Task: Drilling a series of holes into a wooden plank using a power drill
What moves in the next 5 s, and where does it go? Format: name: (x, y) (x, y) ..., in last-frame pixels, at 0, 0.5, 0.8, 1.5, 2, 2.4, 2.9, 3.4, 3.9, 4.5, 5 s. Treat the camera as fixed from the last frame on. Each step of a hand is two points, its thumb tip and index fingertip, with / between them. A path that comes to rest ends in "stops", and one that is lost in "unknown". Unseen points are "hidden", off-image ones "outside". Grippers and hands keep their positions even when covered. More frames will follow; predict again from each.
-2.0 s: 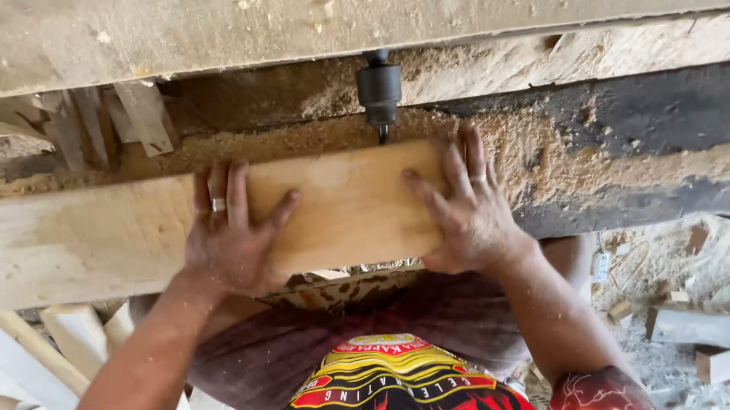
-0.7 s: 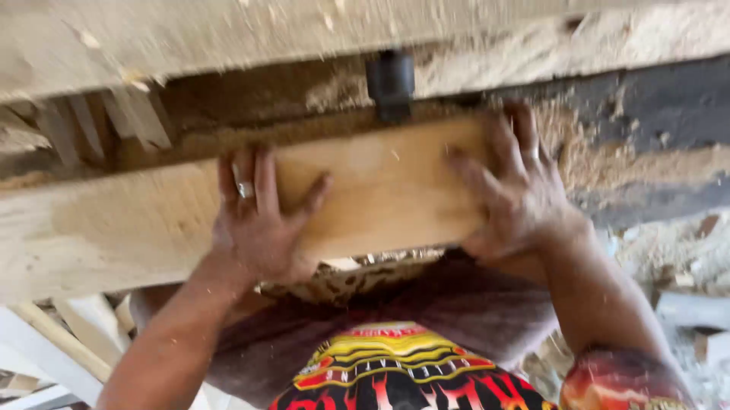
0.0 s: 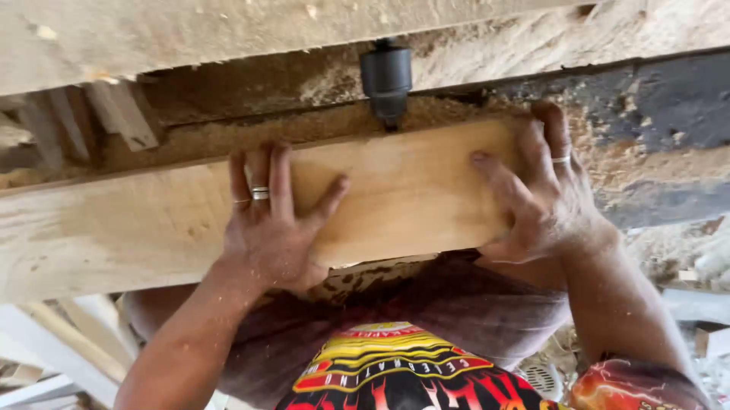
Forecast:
long light wooden plank: (268, 214) (271, 220) (270, 209) (265, 195) (253, 196) (255, 195) (251, 187) (255, 181) (257, 178) (257, 171) (253, 168)
left hand: (322, 257)/(346, 182) (319, 252)/(349, 188) (322, 242)/(348, 174) (315, 231)/(339, 165) (305, 232)/(326, 166) (292, 218)/(320, 157) (295, 217)/(323, 159) (291, 214)/(327, 157) (318, 223)/(325, 166) (319, 222)/(321, 163) (315, 229)/(315, 169)
right hand: (486, 222)/(473, 160) (468, 217)/(472, 169) (467, 207)/(474, 148) (460, 206)/(471, 153) (447, 219)/(462, 151) (457, 239)/(453, 206) (460, 237)/(454, 199) (471, 243)/(467, 209) (479, 234)/(475, 212) (484, 233)/(485, 217) (488, 230)/(492, 214)

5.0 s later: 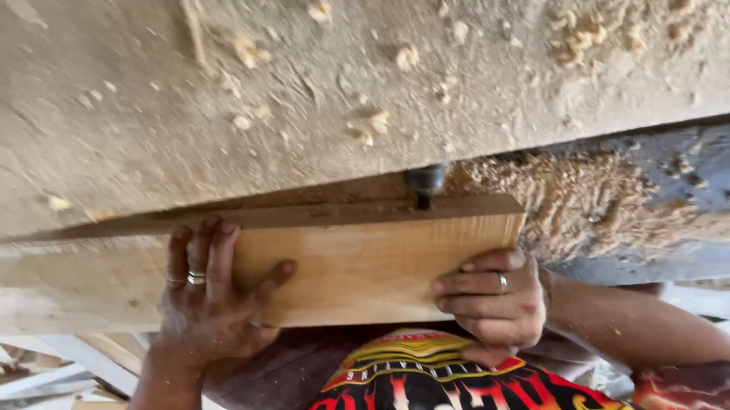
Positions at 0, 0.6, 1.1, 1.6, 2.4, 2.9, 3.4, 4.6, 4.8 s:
long light wooden plank: (219, 276) (213, 282) (220, 305) (219, 296) (224, 287) (227, 289) (230, 293) (241, 288) (240, 292)
left hand: (289, 317)/(288, 259) (282, 298)/(287, 259) (281, 333)/(293, 267) (277, 323)/(292, 261) (273, 320)/(298, 262) (280, 308)/(302, 262) (289, 311)/(303, 268) (290, 309)/(309, 266) (287, 317)/(315, 270)
right hand: (459, 352)/(467, 323) (412, 345)/(429, 261) (448, 301)/(417, 262) (419, 318)/(438, 245) (432, 312)/(444, 246) (437, 304)/(451, 250) (447, 305)/(454, 256) (462, 319)/(474, 251) (449, 337)/(458, 257)

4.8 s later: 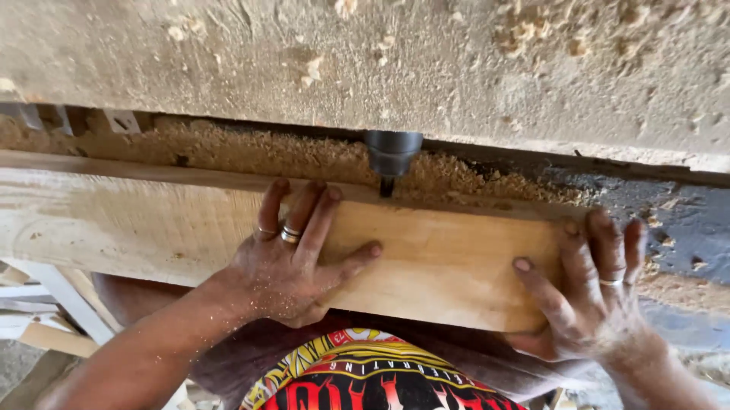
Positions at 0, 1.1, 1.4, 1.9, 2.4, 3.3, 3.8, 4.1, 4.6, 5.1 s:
long light wooden plank: (297, 247) (290, 222) (291, 227) (287, 221) (290, 213) (291, 210) (290, 210) (288, 213) (263, 224) (270, 242)
left hand: (333, 282)/(379, 240) (343, 254)/(373, 219) (337, 262)/(364, 223) (331, 263)/(358, 218) (338, 268)/(360, 213) (339, 265)/(353, 215) (336, 273)/(357, 210) (335, 273)/(353, 211) (319, 288)/(337, 215) (330, 294)/(344, 224)
right hand: (483, 331)/(516, 254) (510, 344)/(495, 300) (507, 354)/(501, 312) (503, 329)/(502, 311) (503, 308)/(502, 301) (497, 309)/(513, 303) (496, 317)/(512, 309) (499, 317)/(508, 306) (480, 313)/(493, 306) (490, 327)/(494, 311)

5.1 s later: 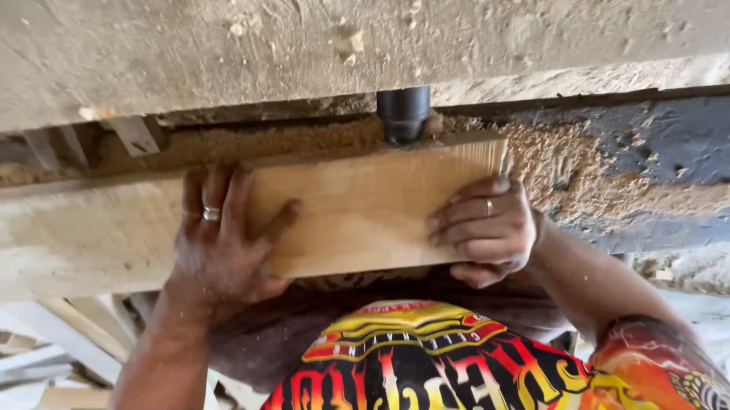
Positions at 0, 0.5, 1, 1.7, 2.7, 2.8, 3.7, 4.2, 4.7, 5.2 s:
long light wooden plank: (228, 227) (228, 234) (225, 229) (224, 230) (229, 215) (228, 213) (226, 215) (225, 218) (239, 222) (245, 227)
left hand: (301, 266)/(297, 198) (292, 274)/(297, 213) (289, 266)/(292, 201) (289, 270)/(292, 210) (288, 267)/(305, 194) (283, 268)/(306, 196) (278, 248)/(308, 199) (282, 245)/(312, 201) (292, 251)/(321, 207) (300, 251)/(327, 209)
right hand: (451, 267)/(454, 253) (438, 287)/(449, 271) (442, 282)/(452, 264) (437, 292)/(442, 270) (417, 269)/(412, 171) (423, 273)/(411, 182) (438, 203)/(419, 184) (421, 246)/(420, 187) (446, 240)/(432, 190) (463, 252)/(445, 196)

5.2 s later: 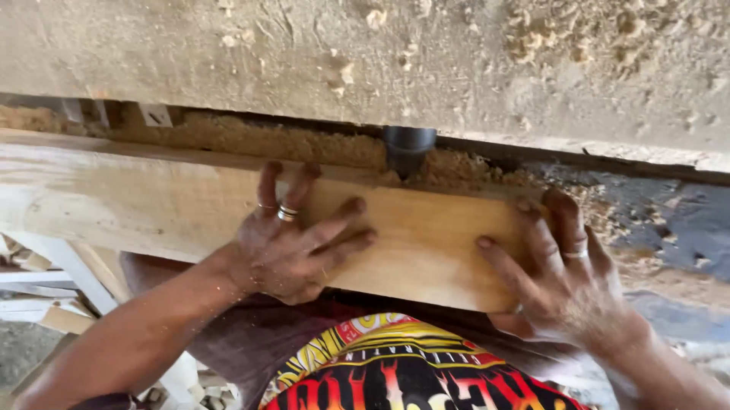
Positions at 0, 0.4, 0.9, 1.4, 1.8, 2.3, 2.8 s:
long light wooden plank: (290, 227) (291, 227) (288, 221) (294, 203) (283, 206) stops
left hand: (337, 260)/(375, 225) (325, 263)/(372, 228) (330, 251)/(372, 216) (349, 233)/(375, 200) (343, 243)/(361, 206) (330, 268)/(359, 204) (334, 269)/(356, 208)
right hand: (486, 292)/(484, 235) (487, 299)/(488, 241) (470, 265)/(458, 277) (471, 281)/(462, 270) (477, 291)/(461, 271) (471, 289)/(460, 273) (471, 295)/(454, 277)

